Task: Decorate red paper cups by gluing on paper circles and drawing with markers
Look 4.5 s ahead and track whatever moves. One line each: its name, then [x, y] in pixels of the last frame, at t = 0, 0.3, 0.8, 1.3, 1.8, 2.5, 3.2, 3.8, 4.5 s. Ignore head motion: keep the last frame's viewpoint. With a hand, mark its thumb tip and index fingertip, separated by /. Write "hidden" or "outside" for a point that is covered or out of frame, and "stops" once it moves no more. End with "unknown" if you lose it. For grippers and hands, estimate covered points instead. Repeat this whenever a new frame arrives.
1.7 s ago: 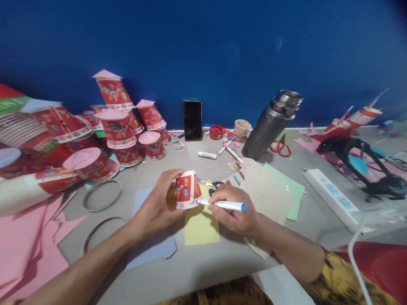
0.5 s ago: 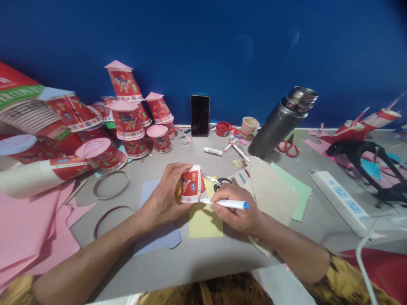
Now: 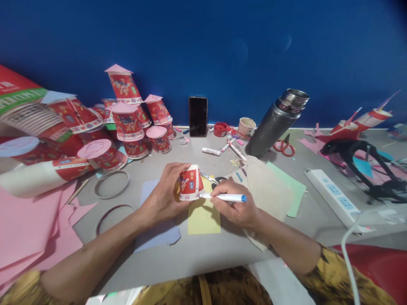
white marker with blue end: [223, 197] [223, 197] [222, 196] [233, 186] [226, 196] [221, 208] [221, 208] [227, 200] [226, 197]
right hand: [212, 197]/[211, 200] [211, 197]/[210, 201] [211, 196]/[211, 200] [221, 186]/[216, 183] [212, 193]/[211, 191] [209, 208]/[202, 207] [207, 207]/[203, 208] [213, 200]/[209, 201] [213, 197]/[211, 200]

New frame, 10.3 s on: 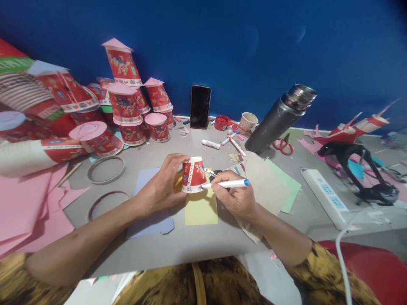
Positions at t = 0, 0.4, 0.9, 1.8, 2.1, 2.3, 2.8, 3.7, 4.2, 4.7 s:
white marker with blue end: [226, 184] [229, 182] [228, 181] [223, 187] [217, 195] [230, 192] [220, 195] [223, 191] [221, 191] [224, 190]
left hand: [190, 185]/[196, 161] [190, 185]/[195, 161] [193, 186]/[195, 161] [191, 189]/[191, 156] [191, 191]/[191, 155] [189, 186]/[189, 155] [192, 187]/[193, 158] [191, 184]/[192, 158] [193, 186]/[189, 158] [194, 186]/[188, 158]
right hand: [214, 183]/[212, 187] [214, 183]/[215, 187] [214, 183]/[214, 186] [212, 182]/[210, 183] [208, 187]/[203, 188] [214, 189]/[206, 183] [207, 194]/[204, 195] [209, 190]/[207, 192] [209, 189]/[207, 192] [211, 187]/[209, 192]

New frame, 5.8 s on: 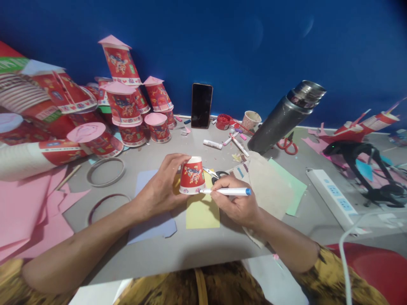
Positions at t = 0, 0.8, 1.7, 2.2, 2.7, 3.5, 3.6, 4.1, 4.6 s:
white marker with blue end: [226, 191] [223, 192] [232, 186] [226, 189] [224, 191] [226, 191] [224, 192] [232, 184] [225, 189]
right hand: [212, 192]/[211, 193] [211, 193]/[208, 194] [218, 186]/[217, 187] [212, 189]/[211, 191] [211, 190]/[209, 192] [213, 190]/[210, 193] [211, 192]/[208, 193] [218, 183]/[216, 184] [210, 189]/[208, 188]

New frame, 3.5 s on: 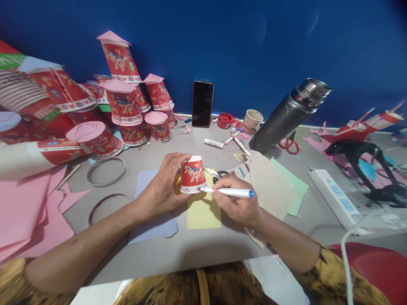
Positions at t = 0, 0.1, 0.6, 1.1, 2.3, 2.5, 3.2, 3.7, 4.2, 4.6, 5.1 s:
white marker with blue end: [228, 191] [226, 192] [234, 184] [226, 189] [228, 184] [226, 190] [234, 194] [227, 193] stops
left hand: [193, 187]/[195, 159] [193, 187]/[196, 159] [192, 184]/[194, 157] [193, 185]/[195, 157] [190, 188]/[186, 157] [191, 190]/[188, 155] [193, 187]/[188, 156] [192, 187]/[192, 157] stops
right hand: [214, 190]/[212, 193] [212, 192]/[210, 194] [219, 184]/[218, 184] [212, 189]/[209, 189] [216, 182]/[216, 176] [213, 187]/[213, 182] [216, 192]/[211, 189] [212, 192]/[210, 193] stops

